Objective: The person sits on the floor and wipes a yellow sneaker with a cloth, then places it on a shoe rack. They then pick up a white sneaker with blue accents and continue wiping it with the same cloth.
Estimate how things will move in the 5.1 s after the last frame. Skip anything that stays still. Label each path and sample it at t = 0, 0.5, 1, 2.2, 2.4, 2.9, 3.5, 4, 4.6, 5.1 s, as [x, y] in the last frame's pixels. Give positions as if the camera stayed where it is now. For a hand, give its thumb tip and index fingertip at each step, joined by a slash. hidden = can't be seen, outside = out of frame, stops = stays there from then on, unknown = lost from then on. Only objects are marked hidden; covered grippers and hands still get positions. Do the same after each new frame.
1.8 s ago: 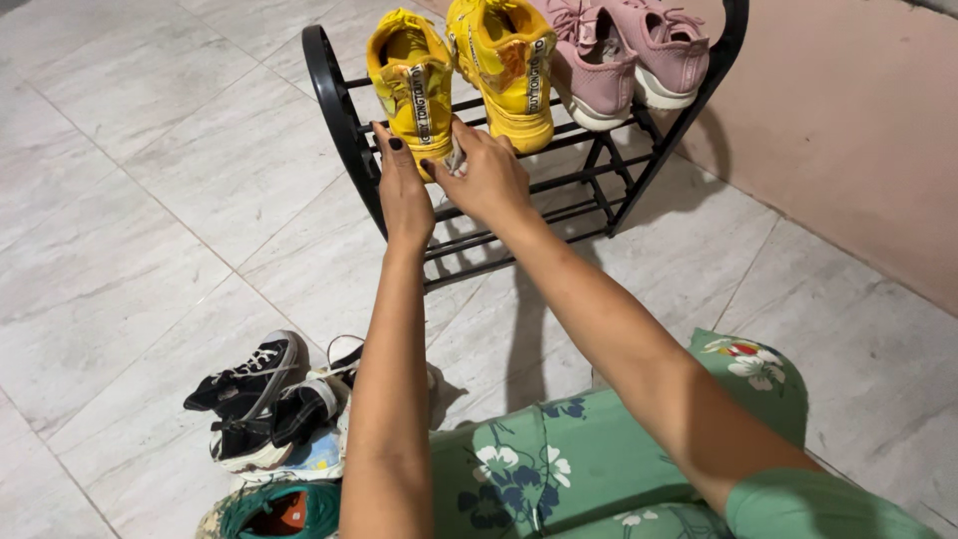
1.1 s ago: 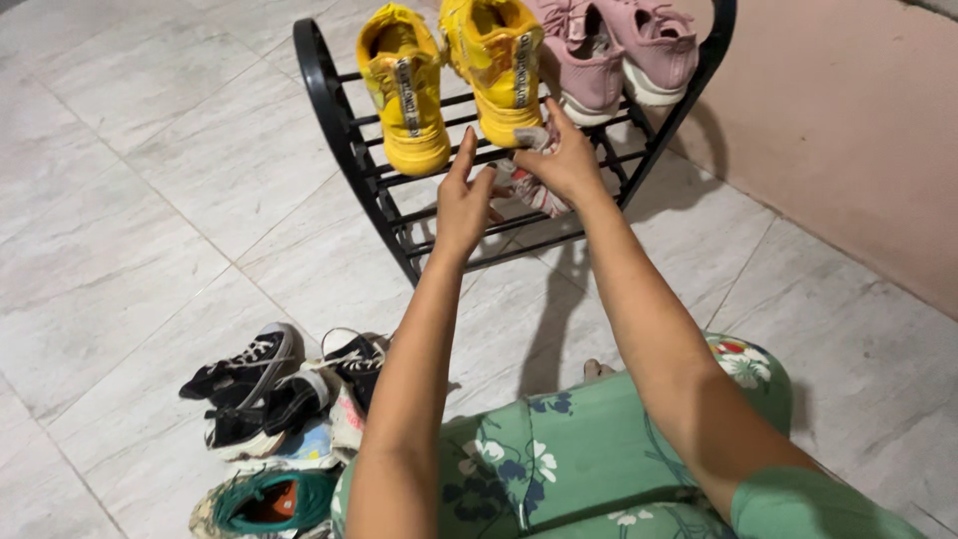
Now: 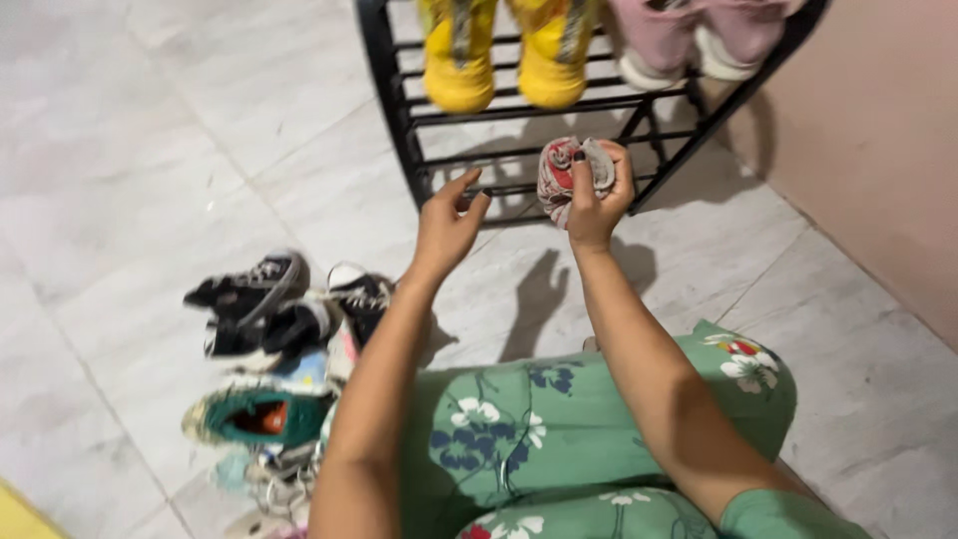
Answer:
white sneaker with blue accents: [305, 368] [305, 368] [305, 368] [262, 364] [262, 359] [333, 270] [501, 200] [478, 280] [449, 256] [448, 226]
grey and red cloth: [570, 175] [372, 255] [273, 290] [314, 274] [334, 259] [472, 273] [557, 280] [539, 267] [566, 219] [575, 264]
black canvas sneaker with white sole: [266, 334] [266, 334] [177, 343] [216, 320] [263, 379] stops
left hand: [487, 195]/[478, 166] [287, 256]/[274, 240] [190, 337]/[179, 327] [267, 368]/[260, 350] [261, 356]/[242, 340] [378, 343]/[382, 327] [434, 279]/[394, 235] [442, 270]/[417, 217] [376, 257]/[375, 245] [352, 265]/[342, 206]
right hand: [578, 162]/[589, 154] [366, 245]/[354, 231] [280, 298]/[257, 293] [318, 285]/[304, 267] [334, 268]/[325, 251] [442, 215]/[441, 259] [525, 267]/[519, 226] [529, 294]/[521, 256] [541, 240]/[557, 198] [558, 222]/[549, 204]

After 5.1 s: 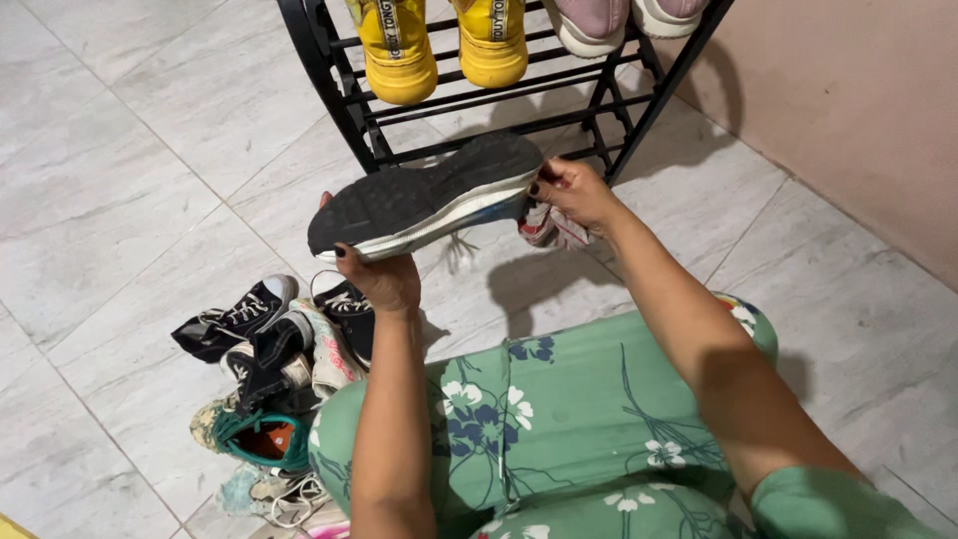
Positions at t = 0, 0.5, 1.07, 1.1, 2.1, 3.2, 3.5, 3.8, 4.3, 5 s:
white sneaker with blue accents: [427, 198] [439, 189] [433, 202] [433, 206] [425, 243] [441, 249] [427, 231] [437, 237] [458, 252] [448, 249]
grey and red cloth: [552, 225] [559, 215] [554, 222] [554, 224] [467, 225] [462, 215] [495, 208] [512, 181] [481, 209] [465, 199]
left hand: [341, 242]/[325, 191] [358, 246]/[341, 188] [368, 269]/[333, 187] [373, 270]/[332, 188] [431, 227]/[415, 231] [438, 234]/[423, 230] [350, 239]/[357, 228] [385, 234]/[372, 226] [416, 246]/[408, 232] [382, 237]/[391, 220]
right hand: [531, 186]/[522, 171] [545, 192]/[538, 143] [539, 184]/[521, 176] [538, 185]/[521, 180] [462, 265]/[447, 224] [481, 253]/[448, 234] [499, 235]/[472, 209] [518, 202]/[512, 163] [508, 239]/[476, 224] [472, 234]/[459, 218]

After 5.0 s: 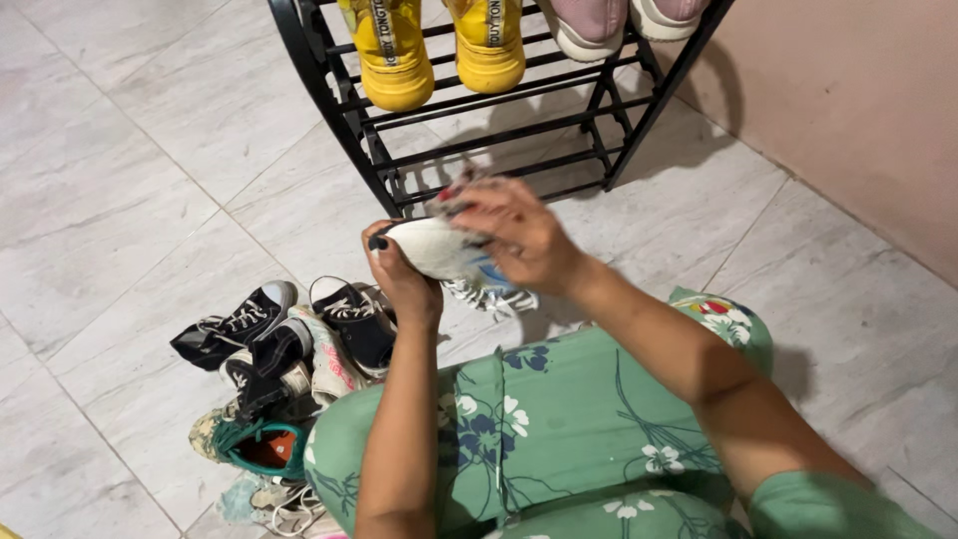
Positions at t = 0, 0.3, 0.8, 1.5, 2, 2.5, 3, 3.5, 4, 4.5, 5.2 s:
white sneaker with blue accents: [446, 253] [427, 257] [380, 244] [402, 244] [388, 214] [399, 215] [480, 229] [502, 239] [484, 238] [499, 227] [458, 210]
grey and red cloth: [463, 204] [481, 221] [545, 158] [509, 207] [524, 221] [533, 213] [526, 208] [582, 154] [511, 206] [558, 153] [470, 229]
left hand: [379, 241]/[388, 224] [337, 248]/[360, 231] [239, 275]/[280, 228] [272, 257]/[312, 215] [331, 235]/[361, 190] [345, 242]/[421, 193] [451, 234]/[455, 214] [492, 237]/[463, 202] [454, 240]/[446, 212] [484, 238]/[462, 204] [435, 234]/[423, 204]
right hand: [470, 239]/[456, 223] [496, 244]/[465, 221] [562, 185]/[538, 165] [500, 247]/[488, 219] [509, 229]/[501, 195] [523, 217]/[516, 183] [517, 223]/[512, 194] [572, 164]/[580, 136] [511, 240]/[494, 222] [550, 181]/[548, 154] [489, 272]/[471, 264]

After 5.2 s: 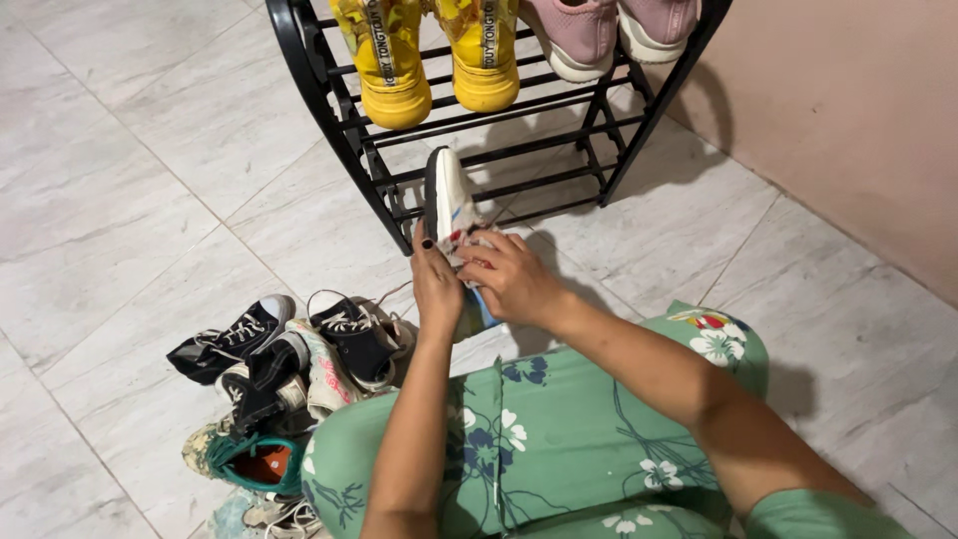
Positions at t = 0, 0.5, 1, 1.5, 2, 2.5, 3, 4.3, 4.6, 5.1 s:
white sneaker with blue accents: [454, 222] [479, 224] [419, 225] [431, 236] [444, 235] [411, 229] [369, 215] [349, 265] [364, 270] [356, 256]
grey and red cloth: [465, 240] [553, 170] [461, 252] [518, 199] [486, 225] [441, 197] [412, 240] [430, 264] [475, 241] [395, 234]
left hand: [431, 245]/[418, 216] [474, 245]/[435, 216] [396, 238]/[418, 228] [390, 246]/[419, 232] [412, 251]/[435, 229] [387, 256]/[403, 222] [352, 250]/[392, 219] [332, 278]/[358, 239] [320, 286]/[345, 239] [367, 281]/[388, 240]
right hand: [485, 281]/[467, 274] [541, 187]/[553, 152] [476, 288]/[452, 273] [519, 221]/[507, 205] [492, 262]/[470, 242] [450, 240]/[430, 219] [413, 286]/[398, 271] [444, 296]/[421, 294] [484, 269]/[466, 262] [414, 266]/[383, 250]

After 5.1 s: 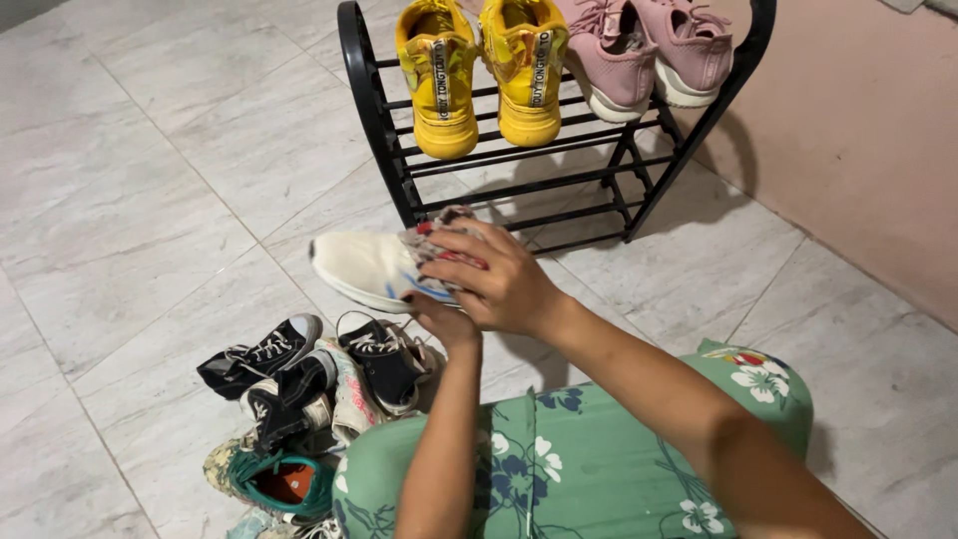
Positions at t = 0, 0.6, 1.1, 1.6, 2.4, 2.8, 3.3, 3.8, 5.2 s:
white sneaker with blue accents: [392, 271] [407, 269] [443, 267] [408, 256] [427, 284] [431, 283] [457, 281] [442, 276] [522, 304]
grey and red cloth: [443, 252] [479, 276] [477, 213] [476, 282] [532, 244] [496, 295] [574, 233] [535, 295] [539, 251]
left hand: [403, 296]/[423, 258] [394, 292]/[418, 264] [425, 292]/[441, 246] [382, 295]/[414, 251] [389, 300]/[409, 266] [398, 297]/[430, 260] [410, 282]/[446, 246] [400, 278]/[436, 240] [486, 279]/[529, 269]
right hand: [457, 283]/[431, 266] [487, 316]/[469, 309] [488, 255]/[471, 230] [478, 321]/[461, 317] [540, 274]/[530, 266] [500, 338]/[494, 333] [589, 263]/[571, 252] [551, 328]/[538, 322] [543, 276]/[544, 263]

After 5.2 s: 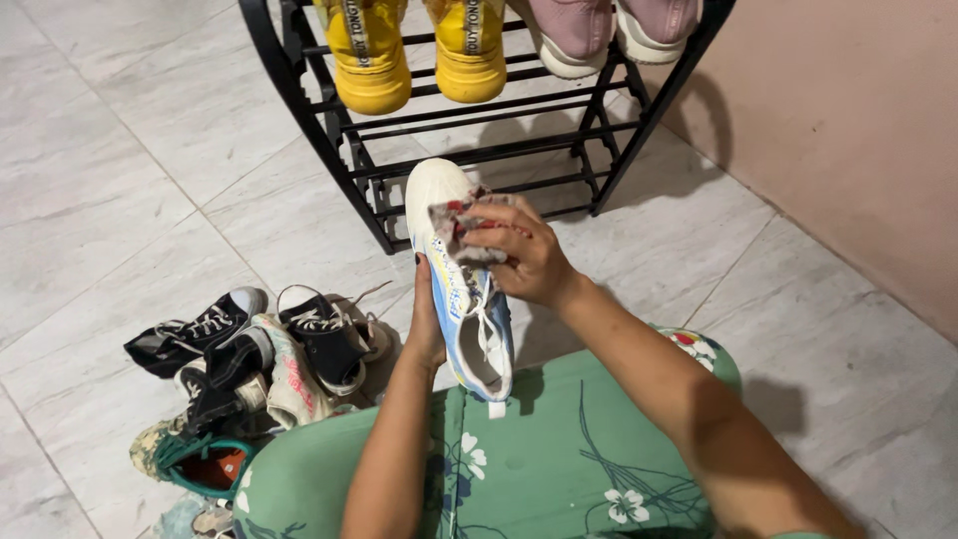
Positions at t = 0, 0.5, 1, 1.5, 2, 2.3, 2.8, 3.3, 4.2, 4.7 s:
white sneaker with blue accents: [461, 284] [462, 266] [475, 272] [486, 267] [501, 282] [506, 276] [502, 288] [479, 274] [503, 284] [447, 256]
grey and red cloth: [467, 226] [532, 169] [482, 217] [544, 164] [531, 201] [552, 214] [519, 202] [506, 198] [528, 186] [512, 257]
left hand: [419, 258]/[471, 246] [415, 255]/[446, 243] [442, 265]/[461, 258] [480, 275]/[450, 242] [492, 291]/[469, 249] [487, 294]/[471, 251] [489, 282]/[471, 251] [451, 296]/[459, 310] [480, 287]/[485, 274] [397, 270]/[426, 241]
right hand: [474, 254]/[471, 240] [525, 199]/[528, 179] [493, 237]/[482, 235] [538, 187]/[545, 178] [532, 206]/[534, 187] [534, 209]/[532, 189] [520, 247]/[531, 220] [504, 223]/[502, 200] [525, 201]/[530, 177] [499, 258]/[491, 241]

